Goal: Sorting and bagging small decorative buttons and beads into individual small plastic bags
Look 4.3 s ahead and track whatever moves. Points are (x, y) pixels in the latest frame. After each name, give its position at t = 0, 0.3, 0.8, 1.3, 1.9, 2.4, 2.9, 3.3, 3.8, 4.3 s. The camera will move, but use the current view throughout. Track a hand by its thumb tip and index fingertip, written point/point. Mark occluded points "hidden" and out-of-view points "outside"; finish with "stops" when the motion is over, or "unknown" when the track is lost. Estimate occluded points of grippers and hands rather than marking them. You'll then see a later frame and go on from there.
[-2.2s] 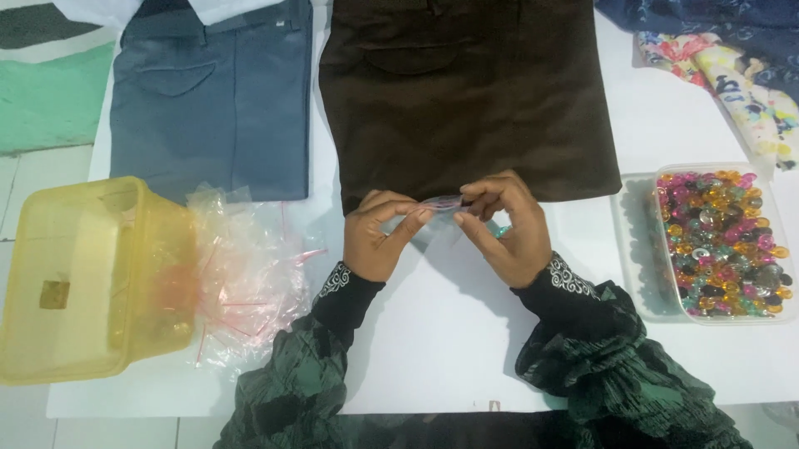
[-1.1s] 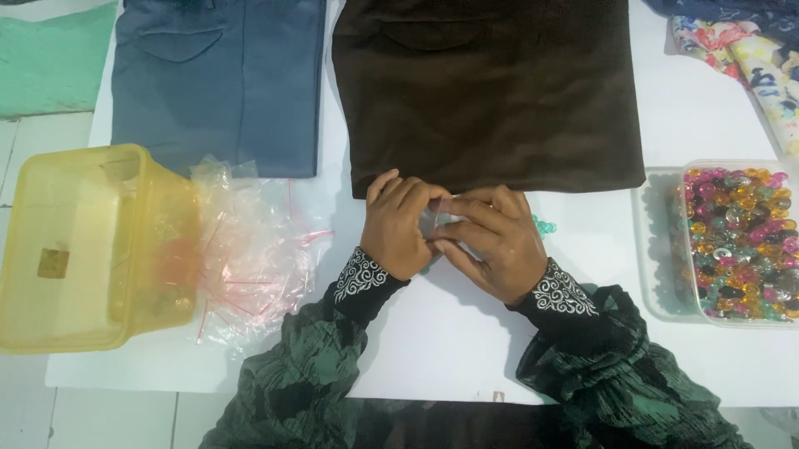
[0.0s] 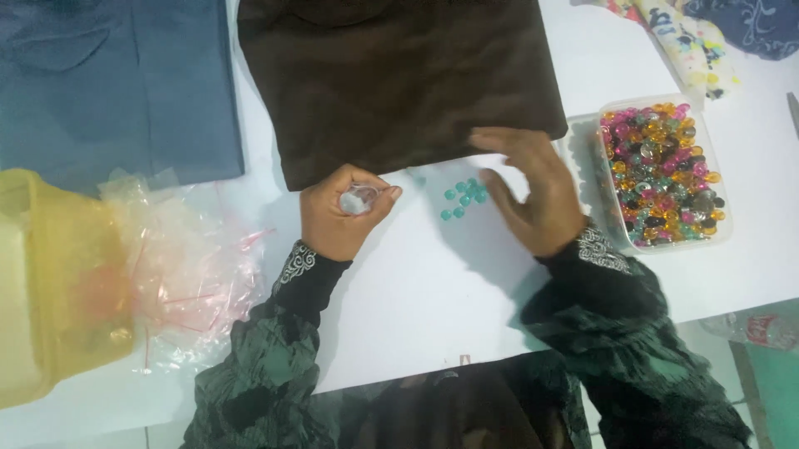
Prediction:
small clear zip bag: (358, 200) (375, 209) (377, 215) (372, 215) (373, 217) (364, 208) (368, 209) (370, 211) (367, 209) (373, 209)
bunch of teal buttons: (464, 197) (464, 197) (440, 218) (435, 215) (430, 220) (426, 224) (415, 234) (415, 234) (429, 226) hidden
left hand: (395, 188)/(386, 190) (412, 204)/(399, 201) (412, 214)/(399, 213) (410, 217)/(393, 213) (405, 215)/(390, 209) (400, 207)/(387, 201) (403, 211)/(388, 203) (399, 211)/(383, 203) (403, 212)/(388, 201) (407, 212)/(394, 202)
right hand: (484, 173)/(476, 145) (479, 217)/(448, 183) (464, 194)/(456, 190) (430, 176)/(420, 173) (333, 219)/(325, 223) (453, 213)/(425, 203) (441, 190)/(437, 188) (355, 207)/(345, 213) (437, 224)/(426, 215) (447, 227)/(443, 221)

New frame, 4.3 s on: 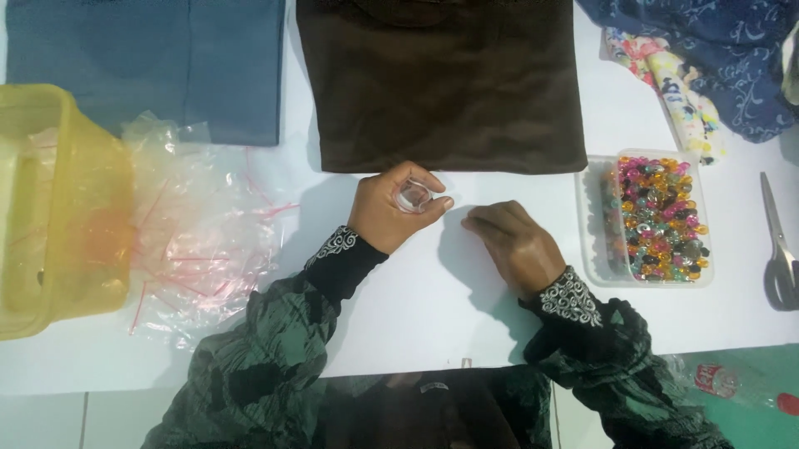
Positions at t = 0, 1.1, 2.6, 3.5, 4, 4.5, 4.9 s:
small clear zip bag: (415, 196) (408, 202) (447, 192) (457, 190) (443, 192) (444, 196) (409, 183)
bunch of teal buttons: hidden hidden (451, 207) (458, 206) (439, 214) (433, 219) (395, 215)
left hand: (446, 204)/(436, 193) (440, 213)/(437, 188) (452, 192)/(446, 186) (451, 194)/(445, 190) (437, 188)/(436, 181) (425, 192)/(431, 190) (380, 192)/(395, 180)
right hand: (475, 227)/(471, 221) (419, 211)/(424, 199) (456, 187)/(455, 184) (481, 168)/(471, 180) (455, 197)/(462, 182) (467, 184)/(471, 176) (435, 168)/(441, 163)

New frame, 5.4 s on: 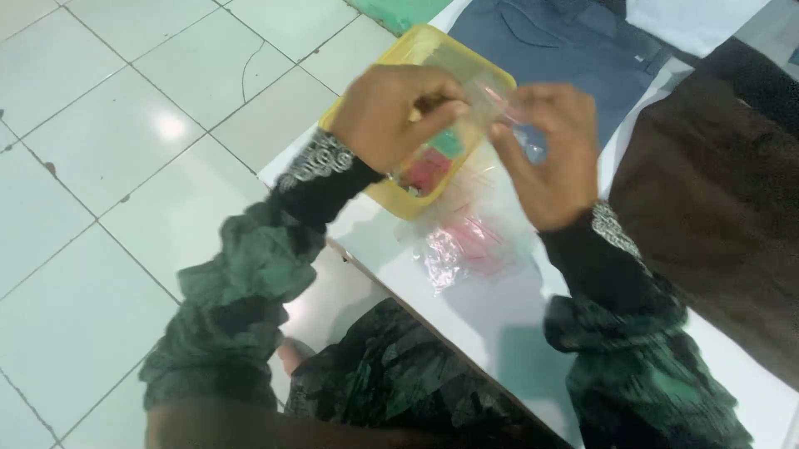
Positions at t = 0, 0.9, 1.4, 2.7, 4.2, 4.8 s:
left hand: (462, 103)/(458, 114) (593, 217)/(612, 191) outside outside outside outside
right hand: (493, 126)/(503, 120) (586, 274)/(600, 250) outside outside outside outside

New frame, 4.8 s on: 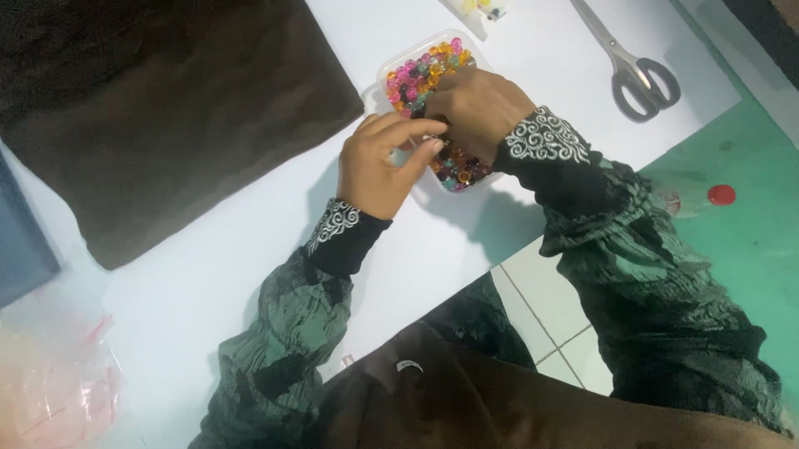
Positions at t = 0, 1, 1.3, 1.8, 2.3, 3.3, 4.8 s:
round silver button: hidden hidden hidden (354, 180) (287, 241) stops
round silver button: hidden hidden hidden hidden (277, 241) (228, 229) (294, 232)
left hand: (438, 142)/(441, 130) (451, 145)/(428, 149) (443, 142)/(426, 146) (357, 191)/(351, 176) (271, 248)/(257, 224) (253, 235)/(248, 219) (343, 207)/(345, 181)
right hand: (442, 116)/(443, 125) (474, 132)/(465, 126) (472, 137)/(468, 136) (436, 156)/(433, 144) (288, 222)/(280, 217) (275, 238)/(243, 230) (497, 158)/(496, 146)

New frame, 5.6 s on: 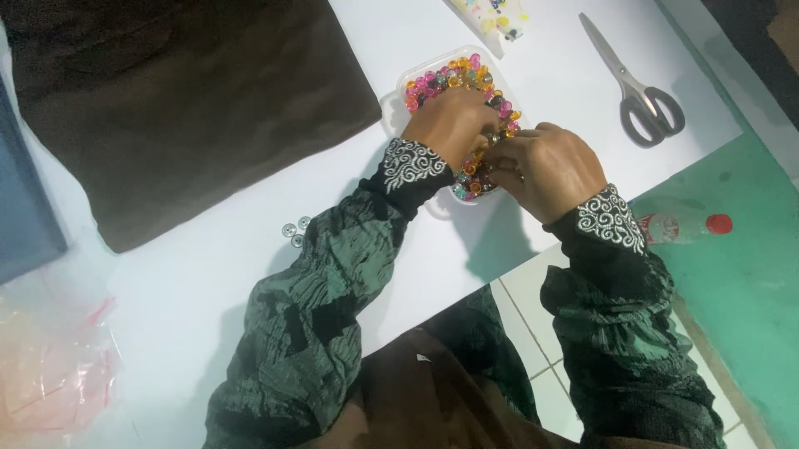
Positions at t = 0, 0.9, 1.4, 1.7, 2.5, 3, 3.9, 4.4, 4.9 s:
left hand: (512, 134)/(490, 120) (450, 122)/(461, 123) (441, 128)/(441, 133) (468, 123)/(452, 144) (494, 111)/(491, 114) (470, 152)/(468, 140) (468, 136)/(454, 157) (466, 147)/(449, 157) (471, 123)/(472, 118)
right hand: (493, 177)/(493, 162) (471, 149)/(465, 137) (477, 147)/(467, 145) (495, 148)/(490, 143) (496, 133)/(496, 126) (500, 121)/(497, 121) (489, 133)/(484, 134) (490, 141)/(479, 137) (486, 139)/(489, 136)

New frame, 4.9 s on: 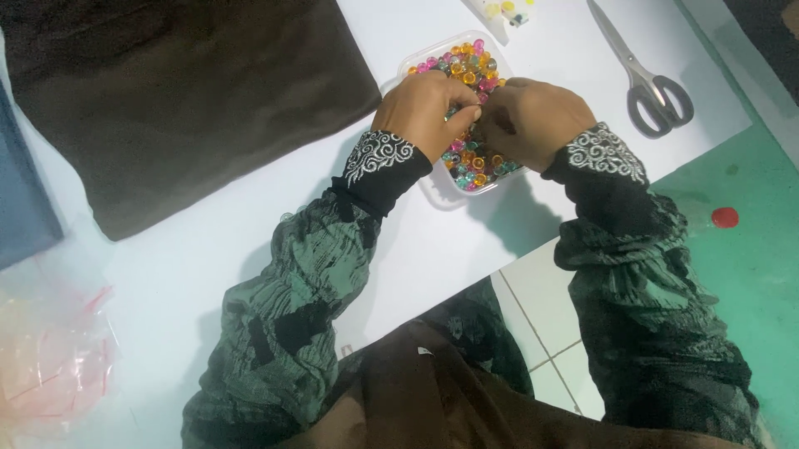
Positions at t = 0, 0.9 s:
left hand: (475, 109)/(476, 103) (298, 174)/(299, 168)
right hand: (489, 126)/(493, 123) (450, 149)/(448, 140)

